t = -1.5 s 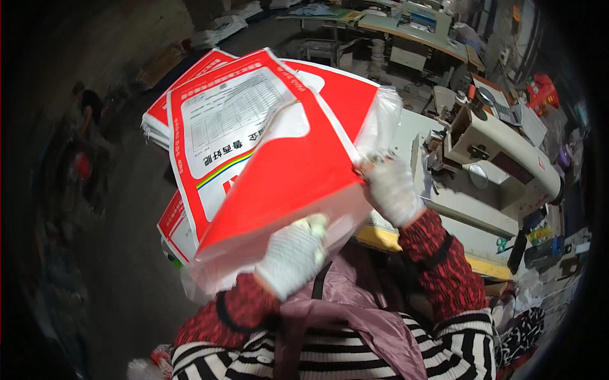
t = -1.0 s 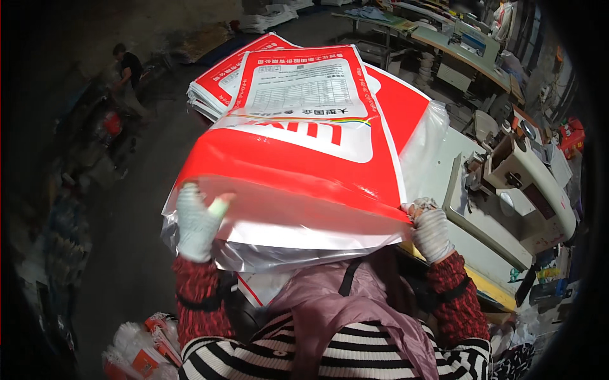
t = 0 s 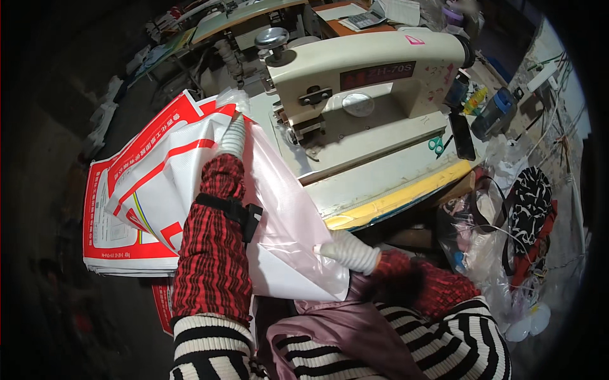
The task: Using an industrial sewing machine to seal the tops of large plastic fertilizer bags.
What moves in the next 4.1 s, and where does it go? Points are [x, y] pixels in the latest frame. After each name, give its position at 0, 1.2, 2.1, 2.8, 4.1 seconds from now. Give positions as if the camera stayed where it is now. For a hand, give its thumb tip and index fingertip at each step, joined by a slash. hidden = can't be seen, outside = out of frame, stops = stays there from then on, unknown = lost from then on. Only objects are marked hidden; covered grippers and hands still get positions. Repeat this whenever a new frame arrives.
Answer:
red and white fertilizer bag: [195, 190] [212, 196] [218, 189] [214, 189] [221, 194]
left hand: [239, 112]/[230, 120] [250, 286]/[252, 279] [304, 301]/[300, 296] [322, 298]/[314, 296] [326, 295]/[320, 294]
right hand: [316, 253]/[310, 248] [309, 186]/[303, 173] [296, 201]/[294, 185] [306, 206]/[307, 182] [307, 209]/[305, 185]

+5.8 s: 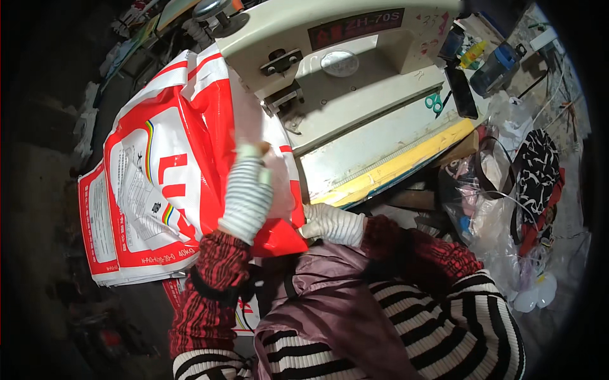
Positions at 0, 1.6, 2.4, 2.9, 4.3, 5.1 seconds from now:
red and white fertilizer bag: [190, 171] [198, 167] [139, 138] [115, 168] [176, 320] [186, 305]
left hand: [256, 174]/[259, 170] [331, 251]/[310, 214] [261, 141]/[257, 141] [165, 202]/[174, 200] [268, 359]/[272, 362] [242, 324]/[239, 329]
right hand: [297, 230]/[289, 225] [310, 202]/[306, 206] [280, 164]/[283, 168] [257, 154]/[251, 144] [244, 280]/[255, 266] [269, 272]/[270, 269]

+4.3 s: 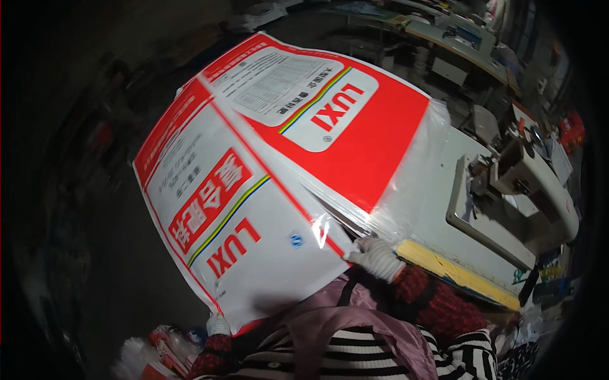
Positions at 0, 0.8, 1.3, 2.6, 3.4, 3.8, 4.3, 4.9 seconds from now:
red and white fertilizer bag: [228, 209] [257, 212] stops
red and white fertilizer bag: [314, 109] [314, 109] [314, 109] [325, 109] [329, 142] [339, 148] [329, 147] [312, 154]
left hand: [219, 310]/[215, 314] [245, 268]/[233, 268] [426, 348]/[454, 344] [395, 160]/[393, 161] [359, 229]/[349, 228] [315, 195]/[305, 195] [268, 228]/[265, 220] [389, 267]/[387, 254]
right hand: [347, 255]/[357, 253] [359, 267]/[358, 266] [406, 262]/[399, 256] [410, 166]/[407, 173] [404, 196]/[408, 196] [474, 187]/[489, 178] [452, 176]/[455, 173] [421, 191]/[423, 184]

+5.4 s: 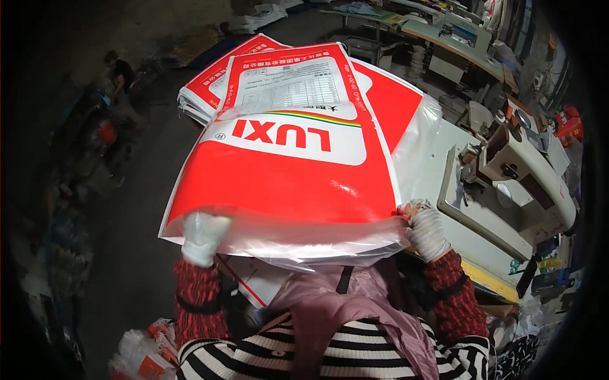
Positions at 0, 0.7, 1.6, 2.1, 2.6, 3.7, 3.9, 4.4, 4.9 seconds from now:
red and white fertilizer bag: [290, 147] [314, 157] [393, 171] [410, 144] [410, 146] [410, 137] [403, 142] [407, 152] [410, 149]
left hand: [219, 214]/[213, 222] [162, 192]/[182, 193] [447, 182]/[439, 180] [391, 191]/[388, 179] [404, 262]/[414, 251] [410, 241]/[408, 236] [412, 286]/[407, 281] [429, 281]/[426, 277] [411, 283]/[410, 278]
right hand: [404, 229]/[401, 213] [413, 239]/[410, 226] [414, 328]/[435, 301] [440, 222]/[438, 213] [437, 227]/[440, 214] [438, 207]/[445, 202] [432, 221]/[440, 212] [436, 222]/[445, 208] [441, 217]/[447, 206]

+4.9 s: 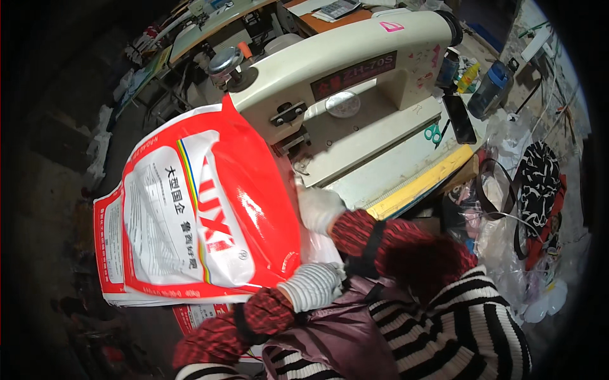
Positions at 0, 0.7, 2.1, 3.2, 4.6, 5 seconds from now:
red and white fertilizer bag: [209, 204] [208, 202] [205, 238] [202, 242] [158, 179] [160, 223]
left hand: [335, 288]/[333, 281] [316, 303]/[313, 305] [310, 278]/[291, 249] [323, 259]/[318, 257] [278, 191]/[276, 182] [253, 287]/[254, 268]
right hand: [306, 200]/[304, 181] [300, 192]/[295, 170] [319, 258]/[311, 246] [325, 245]/[317, 247] [283, 197]/[286, 195] [222, 179]/[223, 186]

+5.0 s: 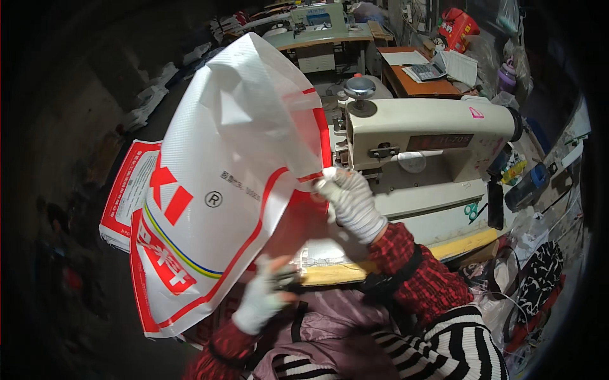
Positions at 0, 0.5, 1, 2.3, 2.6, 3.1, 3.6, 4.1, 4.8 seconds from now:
red and white fertilizer bag: [228, 190] [225, 210] [193, 264] [142, 308] [163, 336] [177, 302] stops
red and white fertilizer bag: [131, 190] [131, 190] [131, 190] [131, 190] [131, 190] [131, 190] [131, 190] [204, 178] [211, 208]
left hand: [294, 284]/[294, 268] [142, 232]/[142, 232] [182, 330]/[195, 320] [213, 372]/[212, 374] outside [240, 371]/[237, 375] [230, 219]/[221, 204] [279, 196]/[274, 195] [225, 257]/[226, 265]
right hand: [318, 180]/[312, 186] [362, 250]/[353, 245] [335, 224]/[335, 224] [267, 281]/[270, 281] [250, 308]/[253, 307] [276, 297]/[277, 295] [295, 257]/[292, 262] [295, 194]/[295, 197] [295, 266]/[291, 254]

